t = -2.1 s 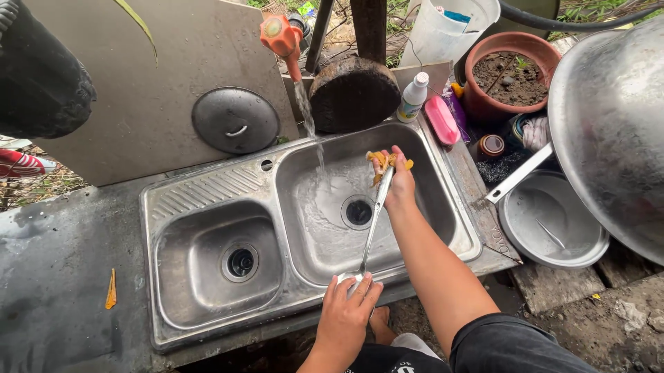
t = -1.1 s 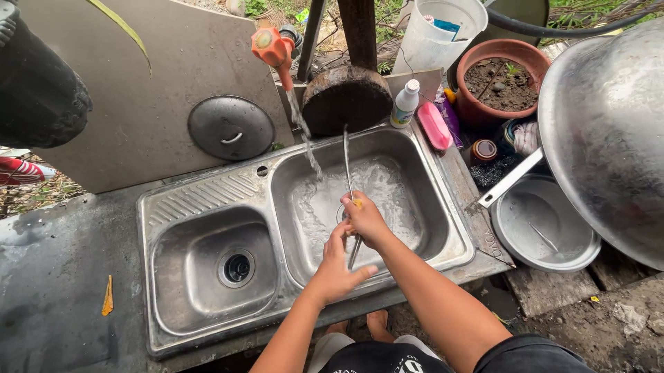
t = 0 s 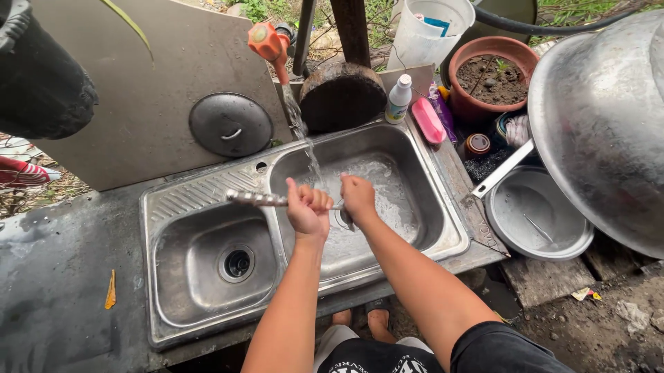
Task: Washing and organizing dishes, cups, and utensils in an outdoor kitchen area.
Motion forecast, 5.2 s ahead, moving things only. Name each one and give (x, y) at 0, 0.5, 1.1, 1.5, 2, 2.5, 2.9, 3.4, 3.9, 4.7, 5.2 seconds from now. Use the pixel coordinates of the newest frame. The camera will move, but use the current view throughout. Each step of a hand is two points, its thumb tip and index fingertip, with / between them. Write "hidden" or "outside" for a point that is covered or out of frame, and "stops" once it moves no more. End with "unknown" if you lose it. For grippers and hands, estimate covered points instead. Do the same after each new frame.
long metal ladle: (289, 202) (294, 153) (330, 163) (333, 141) (323, 125) (331, 137) (325, 131) (325, 129) (321, 123) (303, 126) (313, 122)
yellow scrubbing cloth: (345, 181) (410, 187) (494, 194) (556, 200) (544, 207) (534, 214) stops
left hand: (281, 180)/(302, 204) (281, 134)/(301, 157) (333, 136)/(337, 155) (343, 126)/(344, 144) (336, 114)/(337, 129) (340, 133)/(342, 134) (336, 136)/(335, 137) (333, 125)/(336, 130) (334, 117)/(335, 117) (315, 112)/(320, 112) (315, 103)/(325, 110)
right hand: (339, 177)/(338, 191) (366, 173)/(364, 182) (459, 184)/(455, 169) (582, 179)/(572, 175) (513, 170)/(521, 166) (315, 97)/(310, 95) (308, 95)/(303, 98) (313, 101)/(306, 98) (316, 95)/(309, 89) (326, 97)/(321, 86) (310, 88)/(303, 83)

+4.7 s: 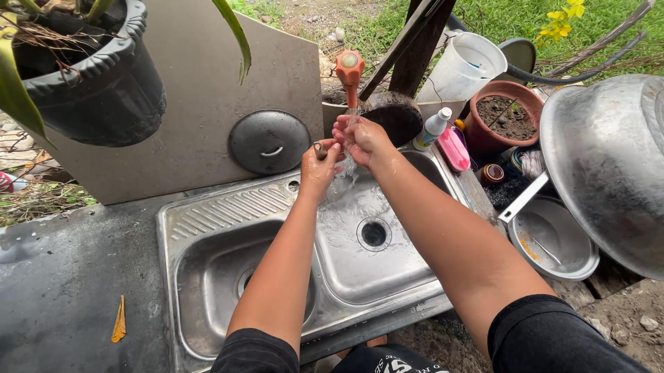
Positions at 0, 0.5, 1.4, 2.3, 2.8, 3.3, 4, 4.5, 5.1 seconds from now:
long metal ladle: (324, 156) (332, 153) (344, 130) (352, 145) (478, 277) outside hidden hidden hidden
left hand: (338, 144)/(341, 144) (337, 134)/(343, 142) (356, 124)/(359, 133) (369, 123)/(373, 131) (522, 308)/(514, 298) outside outside outside/(445, 361) (367, 279)/(351, 245)
right hand: (345, 129)/(340, 118) (330, 119)/(322, 113) (356, 118)/(349, 110) (447, 250)/(445, 239) (502, 339)/(479, 329) outside unknown

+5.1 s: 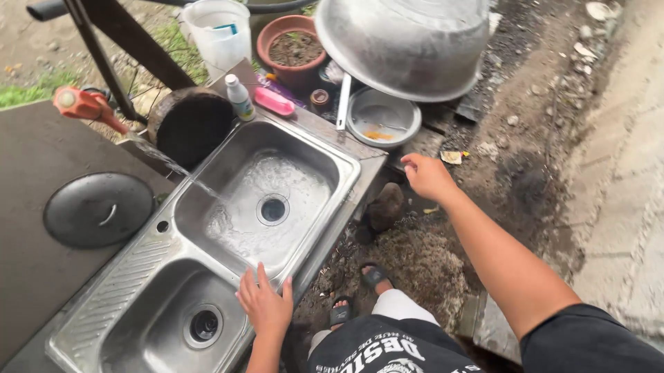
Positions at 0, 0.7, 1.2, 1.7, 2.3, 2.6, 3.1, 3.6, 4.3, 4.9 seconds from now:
yellow scrubbing cloth: (378, 135) (375, 138) (374, 134) (323, 181) (197, 298) outside outside outside outside outside
left hand: (289, 279)/(259, 264) (107, 120)/(120, 135) unknown
right hand: (407, 169)/(404, 160) (381, 147)/(372, 137) (377, 142)/(374, 133) (368, 125)/(368, 129) (185, 289)/(187, 284) outside outside outside outside outside

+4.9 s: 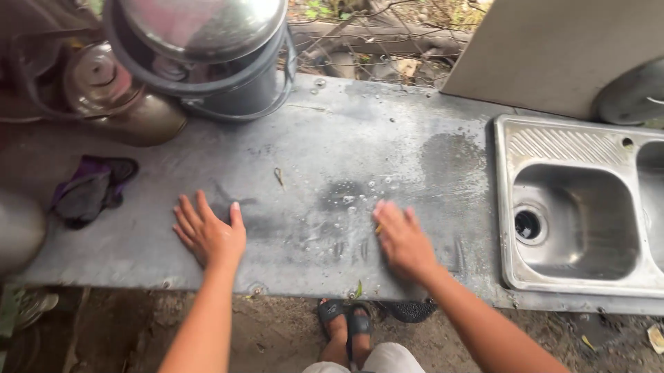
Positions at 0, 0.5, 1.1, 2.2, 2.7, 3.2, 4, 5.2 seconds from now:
yellow scrubbing cloth: (380, 227) hidden hidden (466, 227) hidden hidden outside outside
left hand: (230, 207)/(190, 191) (235, 201)/(202, 188) (231, 203)/(201, 190) (233, 198)/(205, 185) (330, 242)/(313, 230) (658, 262)/(644, 242) outside outside
right hand: (392, 227)/(390, 201) (369, 173)/(365, 162) (421, 121)/(411, 110) (477, 214)/(471, 200) outside unknown

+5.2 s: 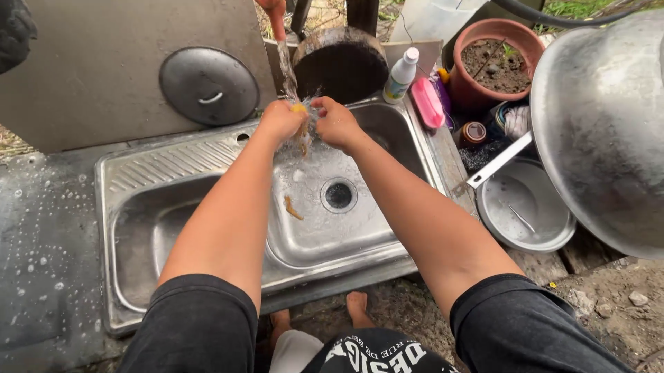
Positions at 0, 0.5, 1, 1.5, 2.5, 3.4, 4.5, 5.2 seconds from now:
yellow scrubbing cloth: (300, 114) (291, 124) (235, 211) (250, 223) (359, 163) (460, 193) (490, 207) (485, 210)
narrow orange scrap: (293, 208) (293, 208) (317, 216) (338, 222) hidden hidden hidden hidden
left hand: (308, 114)/(304, 116) (295, 127)/(288, 121) (237, 202)/(225, 198) (253, 219)/(245, 213) (352, 147)/(351, 147) (455, 181)/(459, 181) (285, 28)/(250, 5) outside
right hand: (317, 125)/(313, 106) (342, 177)/(339, 163) (304, 246)/(287, 234) (332, 211)/(332, 211) (465, 222)/(463, 211) (507, 180)/(493, 182) (483, 219)/(494, 218) (480, 214)/(484, 198)

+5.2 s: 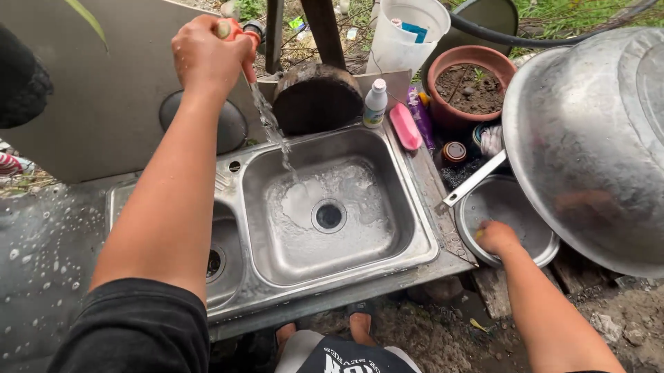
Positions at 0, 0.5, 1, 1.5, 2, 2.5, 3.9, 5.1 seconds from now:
yellow scrubbing cloth: (480, 235) (480, 240) (207, 282) outside outside hidden hidden outside
orange tap handle: (227, 32) (194, 68) (194, 68) hidden hidden hidden hidden hidden
left hand: (240, 37)/(220, 31) (230, 241)/(222, 221) (131, 372)/(119, 358) outside outside outside outside outside
right hand: (475, 240)/(479, 223) (476, 240)/(471, 234) (196, 289)/(209, 292) outside outside outside outside outside

